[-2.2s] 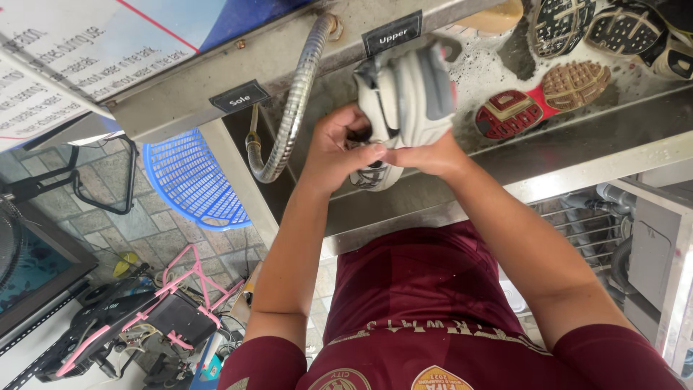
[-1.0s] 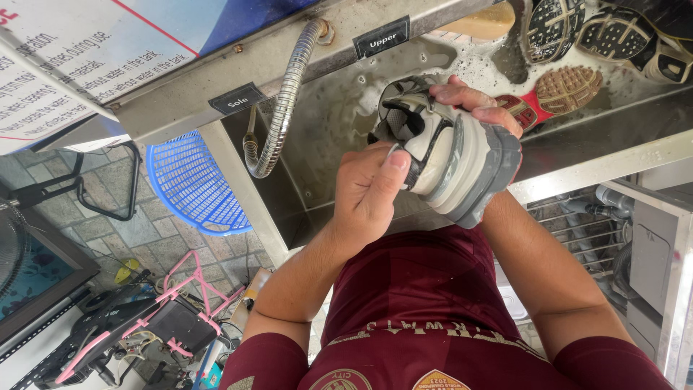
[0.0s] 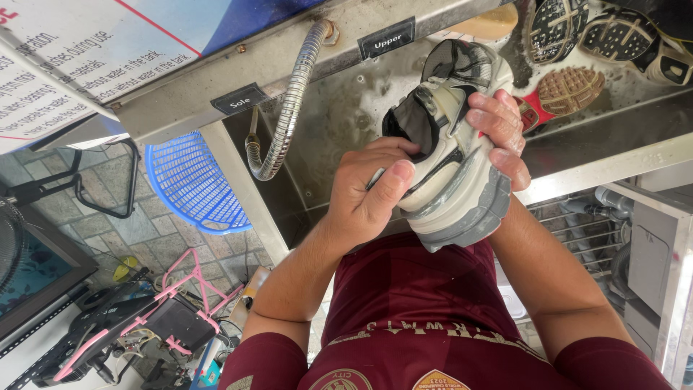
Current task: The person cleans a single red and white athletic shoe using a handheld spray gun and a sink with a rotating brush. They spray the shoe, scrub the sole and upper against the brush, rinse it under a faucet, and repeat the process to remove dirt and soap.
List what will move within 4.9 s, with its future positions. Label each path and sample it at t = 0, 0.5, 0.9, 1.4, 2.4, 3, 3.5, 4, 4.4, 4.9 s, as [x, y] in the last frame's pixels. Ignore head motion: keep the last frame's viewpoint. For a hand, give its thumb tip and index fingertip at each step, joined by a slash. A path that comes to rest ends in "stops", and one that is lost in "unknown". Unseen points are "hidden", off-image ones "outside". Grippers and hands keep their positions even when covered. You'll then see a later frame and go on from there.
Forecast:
white and grey athletic shoe with red accents: [453, 143] [449, 146] [413, 118] [404, 128] [405, 106] [425, 133] [392, 100] [404, 137] [492, 159] [667, 162]
left hand: [405, 166]/[408, 187] [408, 163]/[411, 179] [403, 121]/[411, 114] [390, 145]/[389, 101] [363, 162]/[366, 103] [328, 72]/[356, 70] [328, 37]/[344, 28] [339, 78]/[366, 52] [417, 95]/[430, 78] [625, 161]/[621, 149]
right hand: [448, 147]/[494, 152] [439, 145]/[487, 141] [398, 158]/[401, 116] [408, 117]/[387, 110] [479, 98]/[455, 67] [483, 169]/[473, 130] [394, 102]/[419, 74] [436, 202]/[456, 167] [503, 229]/[534, 211] [630, 241]/[674, 235]

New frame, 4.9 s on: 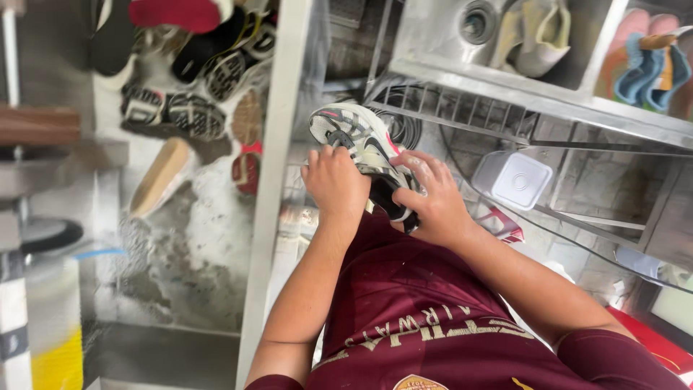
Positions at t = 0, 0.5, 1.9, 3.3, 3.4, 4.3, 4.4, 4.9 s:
white and grey athletic shoe with red accents: [368, 154] [373, 130] hidden hidden hidden hidden hidden hidden
white athletic shoe with red and tan sole: [248, 143] [248, 143] [248, 143] [204, 155] [187, 153] [156, 259] [159, 264] [110, 258]
left hand: [358, 165]/[347, 162] [360, 147]/[362, 129] [239, 232]/[232, 223] [243, 228]/[228, 224] [229, 220]/[216, 220] [125, 264]/[139, 246] [121, 266]/[133, 247] [166, 259]/[142, 259]
right hand: [398, 220]/[404, 201] [392, 179]/[406, 155] [398, 129]/[401, 116] [252, 164]/[201, 133] [235, 167]/[179, 117] [231, 217]/[203, 187] [232, 214]/[211, 187] [223, 208]/[203, 179]

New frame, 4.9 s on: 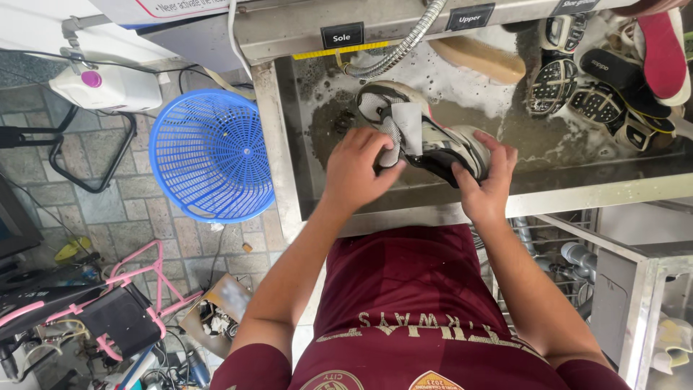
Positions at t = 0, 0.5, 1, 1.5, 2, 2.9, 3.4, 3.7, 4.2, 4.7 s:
white athletic shoe with red and tan sole: [424, 135] [436, 127] [433, 124] [403, 135] [395, 133] [393, 149] [307, 114] [309, 99] [321, 84] [322, 105]
left hand: [399, 163]/[387, 144] [387, 150]/[386, 142] [395, 141]/[374, 115] [387, 149]/[391, 141] [347, 136]/[382, 126] [330, 120]/[368, 99] [254, 73]/[311, 62] [267, 47]/[299, 39] [274, 18]/[302, 13] [294, 42]/[321, 43]
right hand: [456, 169]/[478, 137] [451, 160]/[487, 130] [452, 161]/[487, 138] [419, 175]/[435, 163] [407, 197]/[426, 179] [432, 191]/[415, 168] [342, 154]/[337, 128] [334, 127]/[331, 101] [331, 76]/[328, 63] [331, 133]/[344, 95]

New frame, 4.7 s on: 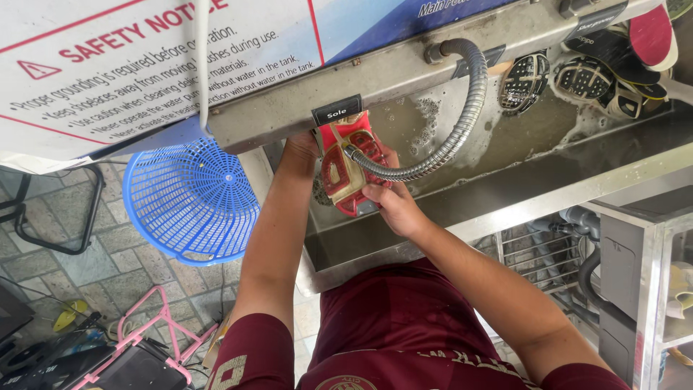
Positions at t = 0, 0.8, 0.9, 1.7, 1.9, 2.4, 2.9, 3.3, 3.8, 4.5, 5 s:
white athletic shoe with red and tan sole: [350, 157] [353, 152] [354, 152] [376, 183] [381, 188] [375, 174] [365, 176] [361, 186] [358, 190] [329, 148] [318, 143]
left hand: [303, 90]/[330, 87] [283, 83]/[305, 70] [279, 82]/[300, 69] [331, 115]/[357, 117] [323, 118]/[357, 122] [316, 116]/[341, 109] [288, 122]/[309, 108] [301, 120]/[327, 112] [296, 122]/[331, 111] [250, 89]/[278, 70] [260, 95]/[285, 76]
right hand: [368, 190]/[372, 145] [371, 155]/[370, 126] [365, 154]/[364, 124] [404, 233]/[403, 178] [413, 239]/[407, 180] [415, 211]/[394, 169] [403, 209]/[368, 177] [393, 237]/[371, 188] [391, 244]/[379, 192] [320, 165]/[331, 121] [298, 154]/[318, 108]

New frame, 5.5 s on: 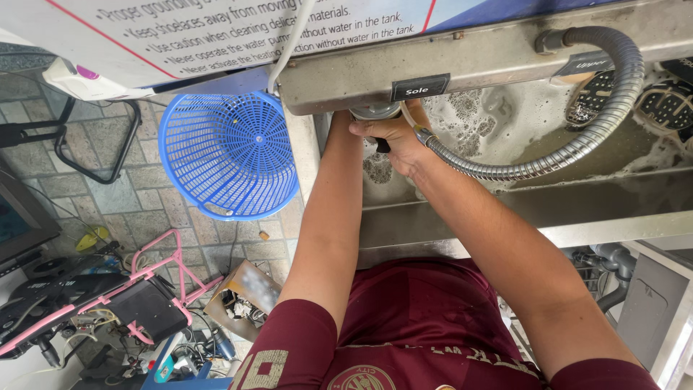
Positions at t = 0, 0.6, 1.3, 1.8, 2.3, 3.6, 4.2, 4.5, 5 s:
white athletic shoe with red and tan sole: [374, 113] [374, 121] [399, 121] [449, 144] [453, 141] [342, 109] [391, 110] [426, 100] [422, 93]
left hand: [329, 57]/[358, 42] [338, 59]/[366, 45] [324, 34]/[353, 22] [360, 94]/[396, 66] [402, 162]/[365, 120] [311, 115]/[259, 94] [344, 113]/[294, 84] [353, 87]/[331, 66] [352, 89]/[336, 60]
right hand: [356, 128]/[371, 95] [358, 112]/[369, 93] [380, 172]/[391, 126] [471, 227]/[474, 167] [540, 171]/[502, 118] [414, 93]/[407, 76] [477, 117]/[469, 73] [490, 104]/[495, 68] [472, 112]/[500, 60]

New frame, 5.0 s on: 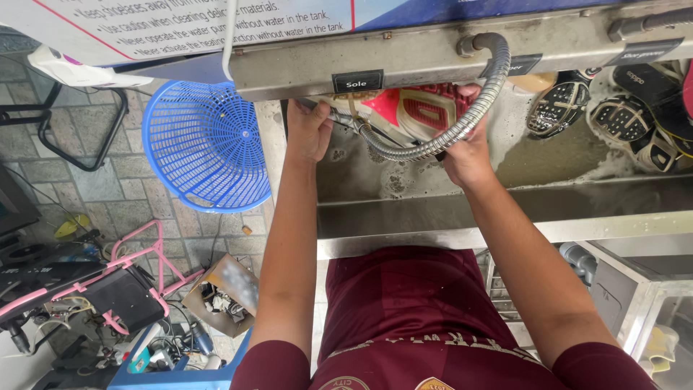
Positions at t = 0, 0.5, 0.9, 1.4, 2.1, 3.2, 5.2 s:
white athletic shoe with red and tan sole: [390, 115] [387, 107] [390, 111] [364, 132] [307, 130] [367, 152] [281, 242]
left hand: [324, 107]/[311, 77] [324, 108]/[312, 73] [327, 115]/[319, 76] [299, 142]/[296, 100] [265, 152]/[242, 122] [325, 205]/[288, 156] [302, 267]/[263, 228]
right hand: [433, 136]/[461, 88] [422, 138]/[458, 93] [434, 140]/[463, 100] [393, 182]/[440, 124] [355, 128]/[360, 92] [425, 182]/[420, 115] outside

